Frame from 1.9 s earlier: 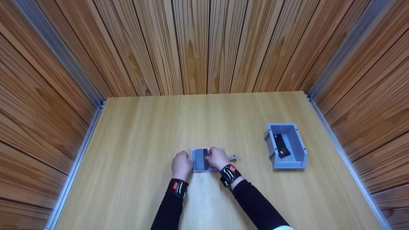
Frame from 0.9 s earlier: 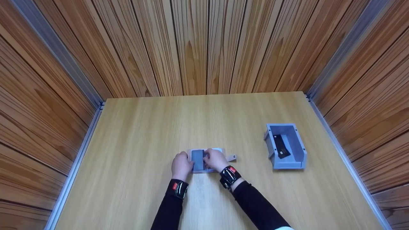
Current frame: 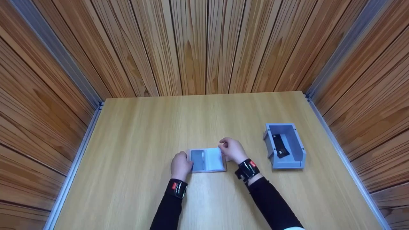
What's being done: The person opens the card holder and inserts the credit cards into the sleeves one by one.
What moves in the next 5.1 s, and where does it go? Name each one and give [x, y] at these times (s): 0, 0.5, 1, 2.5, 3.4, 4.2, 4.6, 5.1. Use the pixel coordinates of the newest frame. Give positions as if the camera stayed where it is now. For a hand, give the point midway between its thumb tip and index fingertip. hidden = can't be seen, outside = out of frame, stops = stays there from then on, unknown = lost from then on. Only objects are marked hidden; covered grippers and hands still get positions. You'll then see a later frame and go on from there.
right hand: [223, 145] [236, 138] [252, 133] [283, 137] [283, 147] [280, 147] [281, 144] [280, 143]

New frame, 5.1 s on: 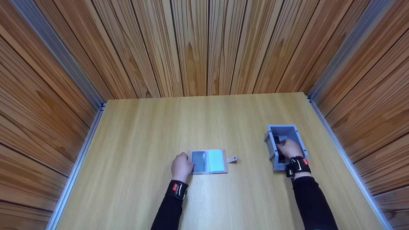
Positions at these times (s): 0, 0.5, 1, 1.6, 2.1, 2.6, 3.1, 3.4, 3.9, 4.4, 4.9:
black credit card: [281, 148] [281, 149] [281, 149] [279, 146] [280, 144] [287, 138] [284, 131] [277, 129] [262, 130] [248, 137] [237, 142]
right hand: [282, 145] [283, 144] [283, 141] [280, 144] [286, 143] [294, 135] [292, 128] [285, 127] [270, 128] [255, 134] [244, 140]

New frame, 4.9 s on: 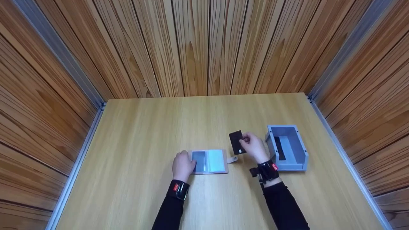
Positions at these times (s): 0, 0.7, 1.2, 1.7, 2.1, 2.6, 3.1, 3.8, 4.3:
black credit card: [238, 142] [224, 150] [218, 152] [214, 153] [212, 153] [207, 155] [204, 157] stops
left hand: [195, 159] [208, 149] [212, 151] [212, 151] [211, 151] [206, 153] [202, 154] stops
right hand: [245, 140] [231, 147] [225, 150] [221, 152] [220, 152] [225, 154] [226, 157] stops

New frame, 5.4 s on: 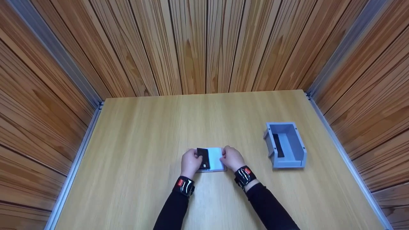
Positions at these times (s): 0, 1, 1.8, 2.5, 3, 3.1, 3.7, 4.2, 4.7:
black credit card: [203, 158] [205, 159] [209, 159] [214, 158] stops
left hand: [203, 156] [205, 157] [207, 155] [210, 157] [208, 156] [207, 156] [196, 155] [194, 157] [194, 158]

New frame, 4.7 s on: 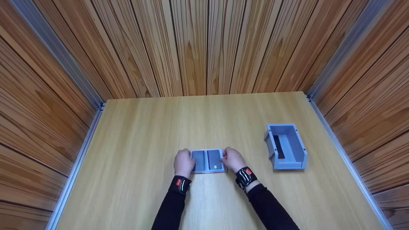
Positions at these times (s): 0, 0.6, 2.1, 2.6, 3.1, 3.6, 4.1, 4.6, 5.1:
black credit card: [215, 160] [215, 160] [215, 160] [215, 159] [213, 158] [208, 157] [201, 159] [201, 159] hidden
right hand: [226, 159] [225, 153] [220, 151] [220, 149] [217, 145] [213, 146] [208, 156] stops

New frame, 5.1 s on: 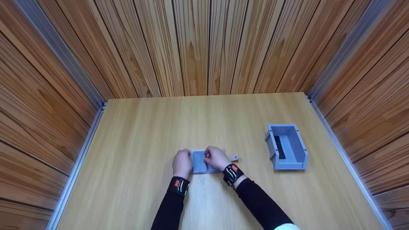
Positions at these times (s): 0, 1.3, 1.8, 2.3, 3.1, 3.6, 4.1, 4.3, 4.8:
right hand: [208, 158] [209, 157] [218, 150] [236, 139] [266, 128] [283, 130] [285, 139] [284, 144] [284, 148]

